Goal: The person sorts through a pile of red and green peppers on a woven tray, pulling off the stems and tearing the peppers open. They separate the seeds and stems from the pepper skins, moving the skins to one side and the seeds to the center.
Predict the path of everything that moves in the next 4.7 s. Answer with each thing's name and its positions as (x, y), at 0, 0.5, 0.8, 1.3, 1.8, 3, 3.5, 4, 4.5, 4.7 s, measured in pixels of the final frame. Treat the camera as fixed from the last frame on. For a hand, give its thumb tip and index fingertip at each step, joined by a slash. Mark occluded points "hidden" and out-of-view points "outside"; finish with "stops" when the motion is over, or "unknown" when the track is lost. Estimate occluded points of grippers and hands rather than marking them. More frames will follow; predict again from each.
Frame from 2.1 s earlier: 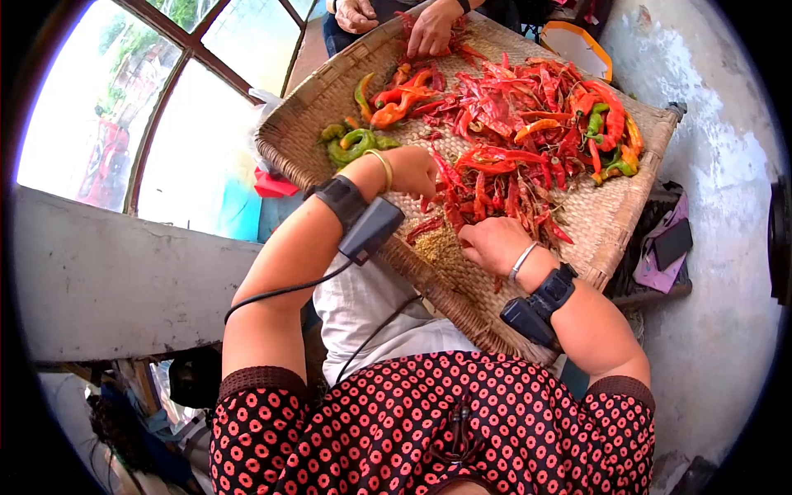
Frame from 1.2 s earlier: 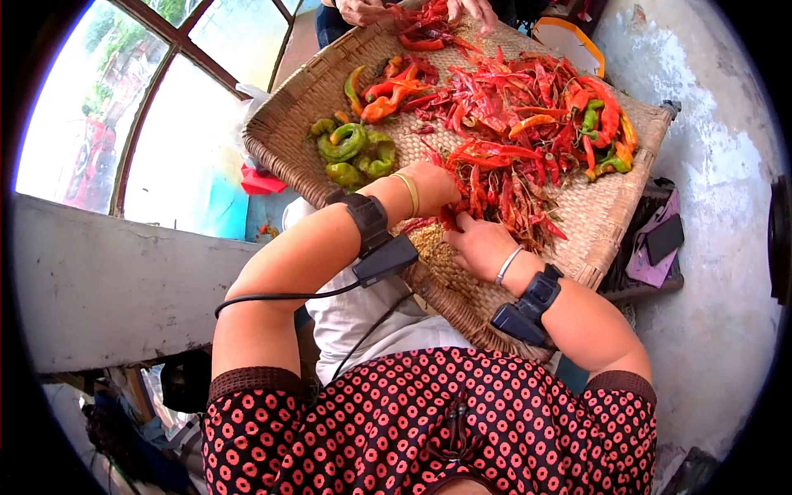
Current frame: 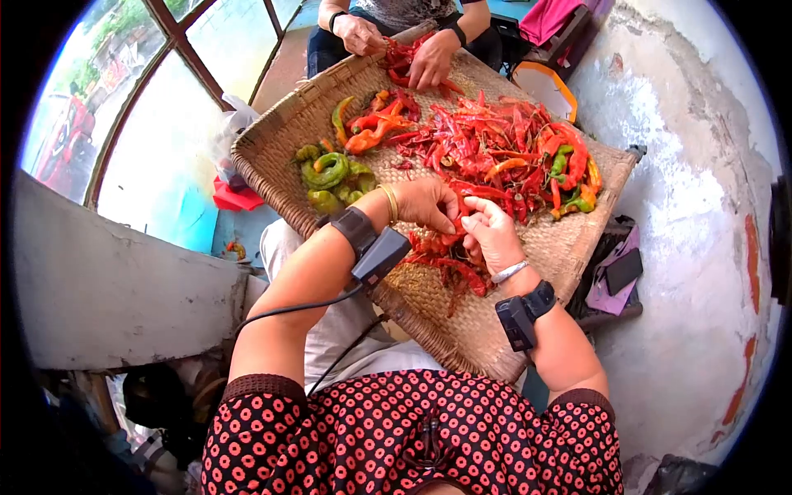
red chili pepper: (458, 226) (460, 198) (450, 201) (389, 121) hidden hidden hidden hidden hidden hidden
orange-red chili pepper: hidden hidden hidden (457, 193) (449, 176) (444, 159) hidden hidden hidden hidden
plump red pepper: hidden hidden hidden hidden hidden hidden (455, 179) (388, 104) (373, 115) (373, 115)
left hand: (448, 230)/(450, 219) (438, 178)/(434, 175) (443, 182)/(440, 191) (403, 112)/(396, 104) (435, 160)/(433, 157) (431, 134)/(433, 136) (448, 184)/(450, 166) (394, 115)/(375, 96) (425, 179)/(422, 174) (422, 146)/(420, 148)
right hand: (464, 214)/(464, 200) (468, 179)/(462, 162) (475, 171)/(475, 158) (465, 180)/(467, 156) (463, 176)/(464, 156) (461, 173)/(464, 157) (465, 179)/(464, 171) (460, 177)/(464, 154) (451, 196)/(446, 188) (466, 189)/(460, 181)

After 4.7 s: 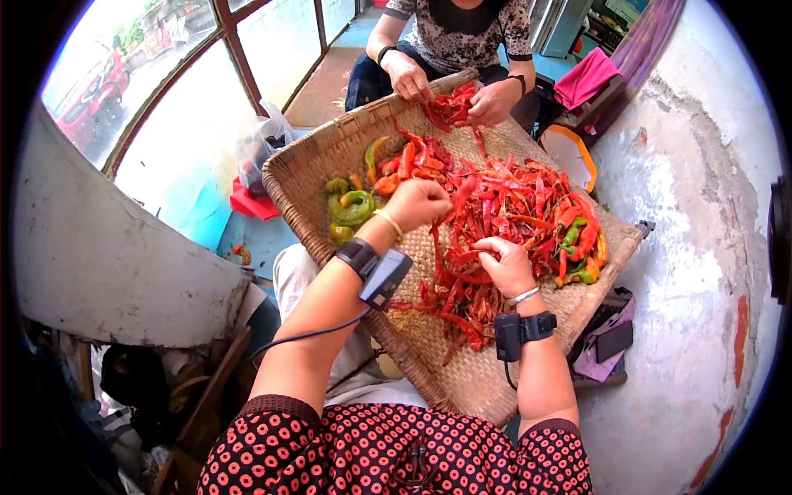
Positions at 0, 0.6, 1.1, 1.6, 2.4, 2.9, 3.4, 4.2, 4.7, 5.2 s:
thin dried red chili: (437, 247) (428, 261) (428, 261) (428, 261) hidden hidden hidden hidden hidden hidden
dried red chili: (467, 257) (470, 246) (449, 169) hidden hidden hidden hidden hidden hidden hidden
dried red chili: hidden hidden hidden (430, 215) (450, 173) hidden hidden hidden hidden hidden
pale orange dried chili: hidden hidden hidden hidden (509, 256) (484, 259) (440, 202) hidden hidden hidden
dried red chili: hidden hidden hidden hidden hidden hidden (468, 269) (440, 177) hidden hidden
dried red chili: hidden hidden hidden hidden hidden hidden hidden (475, 262) (483, 251) (453, 237)
left hand: (450, 203)/(447, 204) (468, 235)/(466, 227) (441, 185)/(442, 184) (413, 237)/(418, 234) (439, 172)/(441, 170) (474, 267)/(469, 266) (436, 203)/(437, 189) (442, 176)/(440, 164) (476, 255)/(473, 255) (450, 231)/(452, 221)
right hand: (482, 251)/(478, 242) (479, 248)/(477, 237) (485, 239)/(489, 227) (476, 268)/(467, 261) (511, 234)/(510, 244) (493, 239)/(486, 239) (467, 273)/(473, 263) (477, 261)/(478, 260) (494, 240)/(490, 244) (463, 270)/(465, 259)

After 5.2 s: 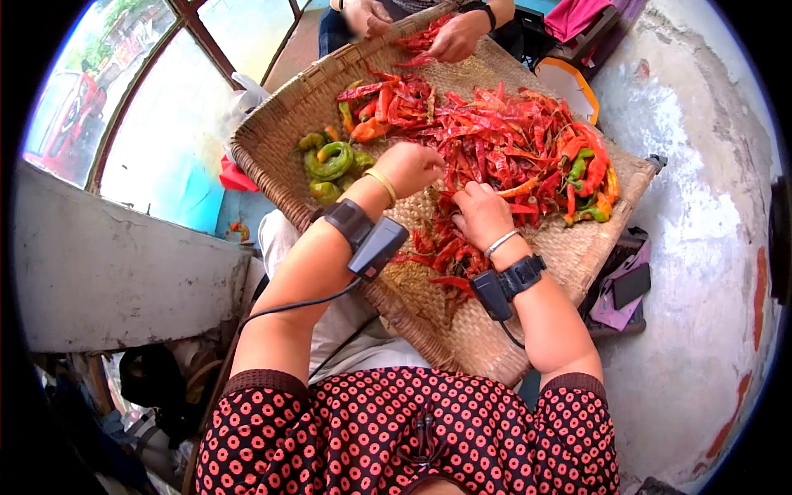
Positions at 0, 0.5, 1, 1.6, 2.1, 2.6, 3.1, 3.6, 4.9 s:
dried red chili: hidden (438, 200) (440, 123) hidden hidden hidden hidden hidden hidden
orange-red dried chili: hidden hidden (495, 198) (481, 200) (442, 142) hidden hidden hidden hidden
dried red chili: hidden hidden hidden hidden (454, 233) (480, 202) (475, 185) (453, 174) hidden
dried red chili: hidden hidden hidden hidden hidden hidden hidden (454, 230) (475, 201)
left hand: (439, 171)/(440, 160) (427, 198)/(428, 195) (428, 127)/(429, 129) (469, 216)/(463, 211) (436, 148)/(434, 129) (469, 188)/(462, 193) (465, 192)/(459, 198) (447, 157)/(450, 153) (460, 207)/(459, 203)
right hand: (459, 213)/(460, 200) (474, 193)/(474, 190) (492, 176)/(493, 176) (488, 171)/(484, 175) (453, 232)/(460, 221) (481, 183)/(478, 182) (485, 172)/(482, 168) (460, 244)/(461, 230) (469, 204)/(468, 193)

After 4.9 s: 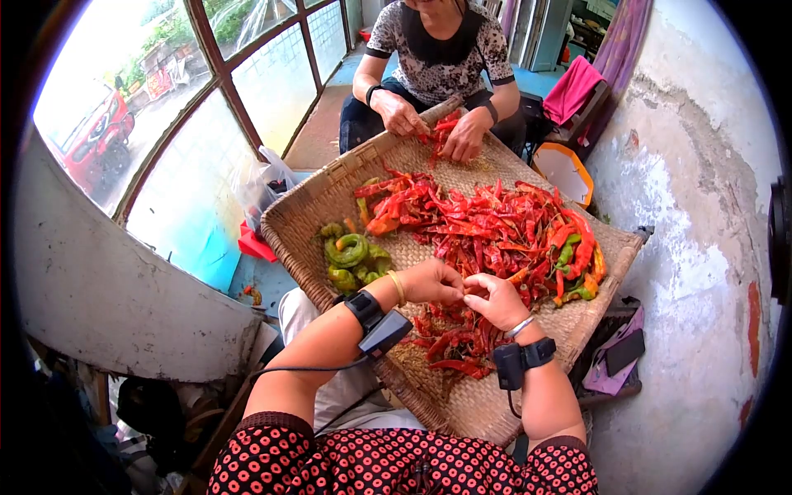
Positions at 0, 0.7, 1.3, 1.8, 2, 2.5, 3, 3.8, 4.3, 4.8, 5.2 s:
dried red chili: (470, 291) (438, 235) hidden hidden hidden hidden hidden hidden hidden hidden hidden
small greenish pepper: hidden hidden (429, 280) (434, 218) (411, 201) hidden hidden hidden hidden hidden hidden
dried red chili: hidden hidden (457, 300) (472, 295) (472, 293) (458, 277) (438, 302) hidden hidden hidden hidden
dried red chili: hidden hidden hidden hidden hidden hidden hidden (448, 309) (440, 305) (425, 223) hidden
left hand: (458, 296)/(457, 293) (428, 228)/(431, 226) (425, 278)/(424, 271) (429, 224)/(427, 222) (427, 225)/(423, 220) (451, 289)/(444, 291) (431, 295)/(431, 289) (426, 251)/(422, 246) (439, 297)/(439, 290) (422, 232)/(416, 220) (433, 278)/(433, 274)
right hand: (465, 294)/(465, 284) (457, 319)/(459, 308) (460, 306)/(465, 300) (472, 293)/(481, 294) (473, 289)/(479, 290) (461, 281)/(460, 283) (433, 337)/(435, 331) (453, 309)/(457, 299) (444, 315)/(446, 311) (437, 304)/(444, 299) (427, 321)/(432, 318)

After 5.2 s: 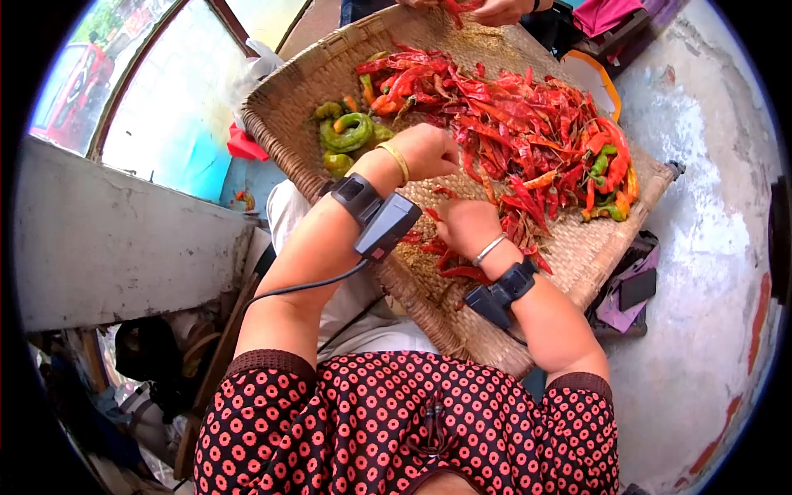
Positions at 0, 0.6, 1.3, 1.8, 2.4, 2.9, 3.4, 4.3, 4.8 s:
long dried red chili: (412, 238) (404, 239) (448, 113) hidden hidden hidden hidden hidden hidden
wrinkled red chili: hidden hidden hidden (454, 198) (499, 164) (466, 124) hidden hidden hidden
dried red chili: hidden hidden hidden hidden hidden (467, 213) (479, 177) (475, 177) (443, 87)
left hand: (452, 167)/(452, 162) (453, 116)/(449, 110) (445, 105)/(439, 99) (445, 194)/(444, 184) (480, 166)/(475, 153) (457, 127)/(449, 117) (466, 175)/(466, 167) (465, 175)/(476, 165) (445, 98)/(438, 69)
right hand: (442, 219)/(448, 216) (411, 231)/(414, 232) (469, 204)/(468, 187) (465, 222)/(468, 220) (499, 164)/(494, 171) (475, 207)/(474, 199) (484, 184)/(489, 175) (483, 182)/(487, 182) (493, 196)/(498, 182)

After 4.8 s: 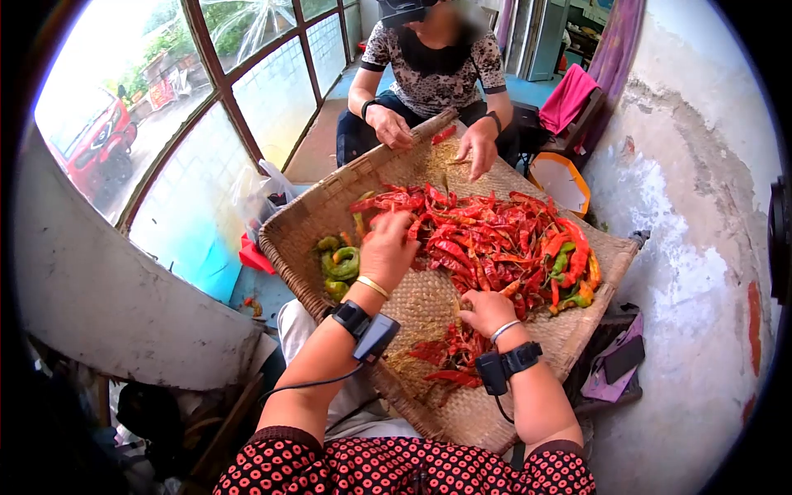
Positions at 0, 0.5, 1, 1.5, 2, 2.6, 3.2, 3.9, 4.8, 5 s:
small orange pepper: hidden (459, 303) (459, 280) (462, 292) (370, 216) hidden hidden hidden hidden hidden
dried red chili: hidden hidden hidden hidden hidden (475, 319) (482, 284) (430, 227) hidden hidden
slim orange-red chili: hidden hidden hidden hidden hidden hidden hidden (494, 288) (476, 294) (435, 301)
left hand: (416, 236)/(409, 214) (449, 299)/(450, 288) (442, 269)/(442, 266) (458, 294)/(461, 278) (376, 213)/(373, 203) (459, 281)/(460, 276) (482, 276)/(481, 281) (435, 223)/(430, 217) (442, 245)/(444, 239) (446, 236)/(446, 231)
right hand: (463, 309)/(468, 297) (465, 313)/(466, 306) (460, 291)/(463, 281) (455, 299)/(461, 296) (472, 304)/(476, 283) (474, 312)/(482, 306) (484, 277)/(486, 283) (491, 284)/(497, 276) (477, 283)/(477, 289) (466, 286)/(468, 275)

